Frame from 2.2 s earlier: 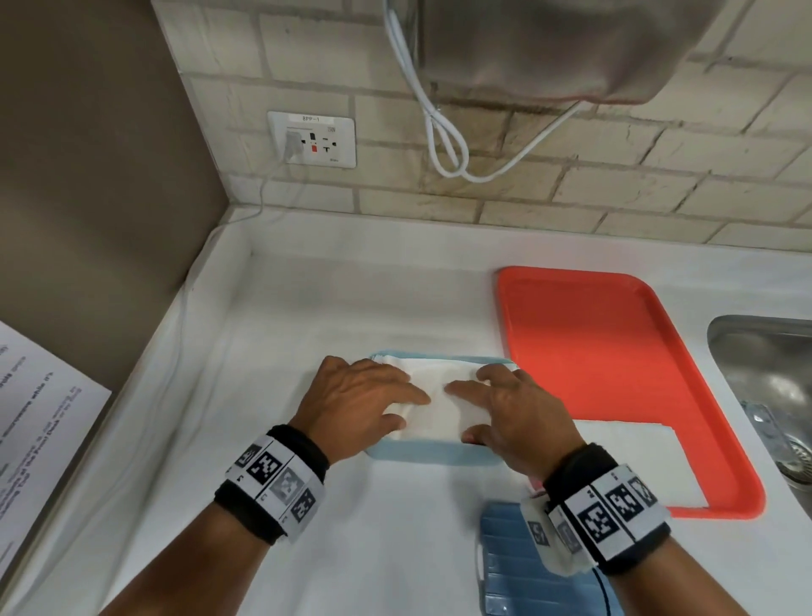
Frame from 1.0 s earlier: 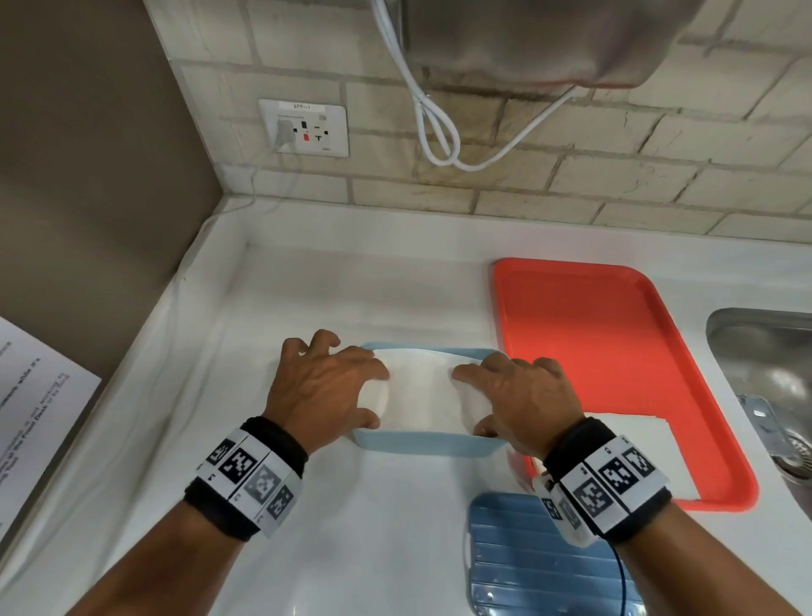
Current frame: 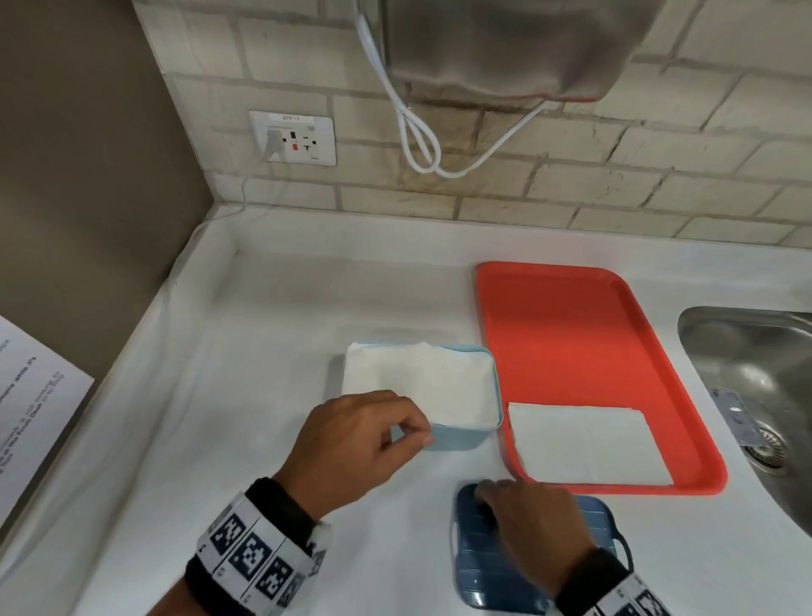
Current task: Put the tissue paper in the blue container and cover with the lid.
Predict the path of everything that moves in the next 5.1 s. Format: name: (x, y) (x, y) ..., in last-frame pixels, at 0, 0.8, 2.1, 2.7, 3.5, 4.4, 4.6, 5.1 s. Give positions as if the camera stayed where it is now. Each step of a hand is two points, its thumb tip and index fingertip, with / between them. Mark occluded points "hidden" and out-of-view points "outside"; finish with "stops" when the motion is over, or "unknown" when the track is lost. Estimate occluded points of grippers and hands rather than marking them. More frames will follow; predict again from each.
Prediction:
light blue tissue container: (431, 413) (431, 413) (431, 413) (431, 413) (431, 413) (431, 413) (431, 413) (407, 450)
dark blue ribbed lid: (527, 552) (459, 563) (409, 372) (432, 367) (421, 380) (411, 391) stops
left hand: (426, 431)/(422, 437) (402, 517)/(403, 471) (319, 364)/(345, 326) (372, 379)/(356, 334) (352, 380)/(353, 338) (342, 383)/(351, 357) (344, 387)/(349, 363) (350, 384)/(349, 372)
right hand: (493, 497)/(478, 490) (440, 473)/(450, 470) (498, 342)/(470, 358) (489, 341)/(489, 351) (478, 364)/(488, 378) (468, 391)/(488, 401) (467, 397)/(488, 399) (474, 390)/(492, 399)

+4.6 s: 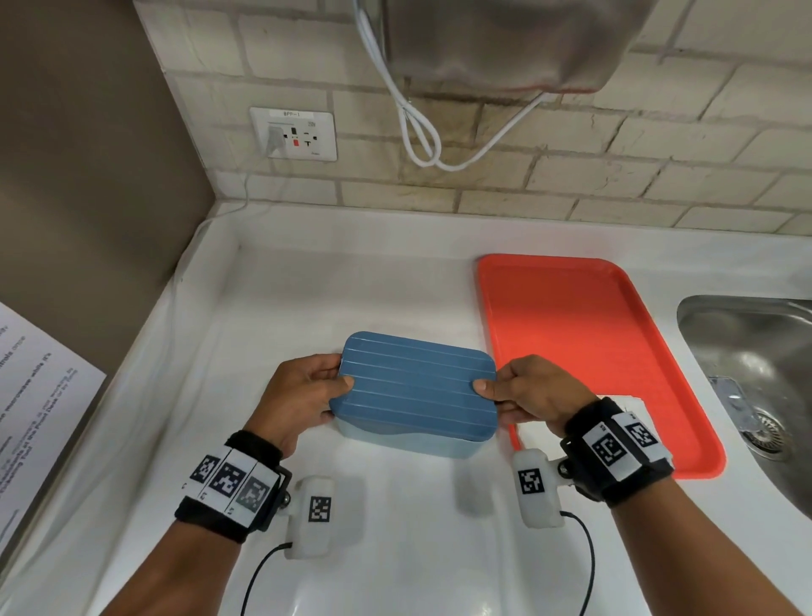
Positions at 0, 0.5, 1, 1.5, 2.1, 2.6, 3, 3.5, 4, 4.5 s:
light blue tissue container: (412, 437) (416, 436) (413, 439) (397, 386) (393, 409) (399, 412) stops
dark blue ribbed lid: (416, 385) (418, 384) (416, 385) (416, 418) (396, 460) stops
white tissue paper stack: hidden hidden hidden hidden (389, 396) (407, 399) (415, 398) (410, 396) (402, 395) (391, 392)
left hand: (350, 379)/(354, 355) (356, 375)/(354, 364) (352, 373)/(356, 353) (363, 444)/(327, 351) (356, 406)/(330, 367) (389, 389)/(390, 383) (389, 393)/(399, 388) (390, 391)/(377, 403) (379, 396)/(396, 390) (383, 379)/(384, 386)
right hand: (471, 386)/(491, 388) (478, 379)/(495, 388) (472, 365)/(467, 355) (462, 423)/(480, 351) (452, 432)/(473, 373) (440, 425)/(441, 409) (440, 409)/(433, 402) (430, 394)/(421, 389) (415, 385)/(409, 384) (411, 387)/(409, 390)

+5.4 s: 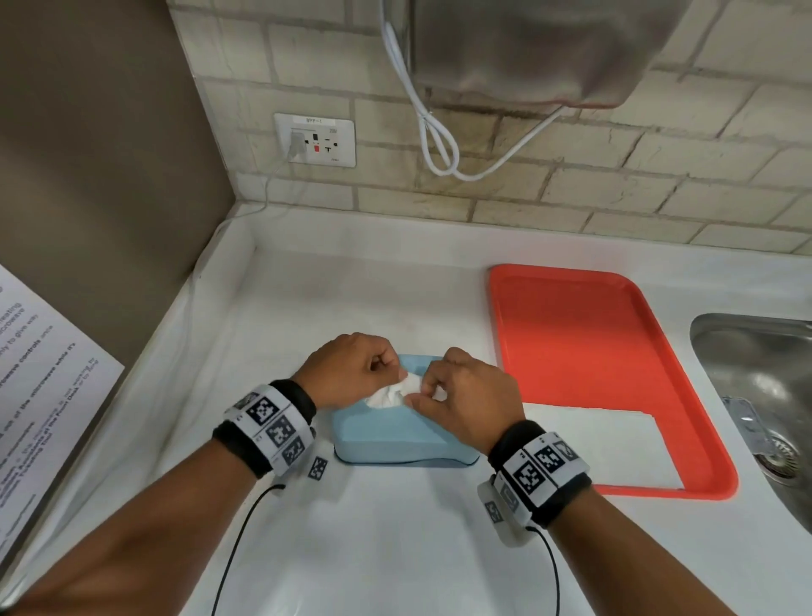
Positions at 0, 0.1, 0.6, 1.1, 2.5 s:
white tissue paper stack: (396, 391) (395, 390) (414, 383) (413, 381) (422, 368)
left hand: (402, 373)/(392, 378) (402, 367)/(391, 375) (390, 375)/(392, 369) (344, 399)/(364, 387) (384, 346)/(387, 339)
right hand: (404, 396)/(430, 396) (407, 388)/(427, 387) (412, 385)/(438, 379) (445, 382)/(459, 369) (465, 349)/(469, 364)

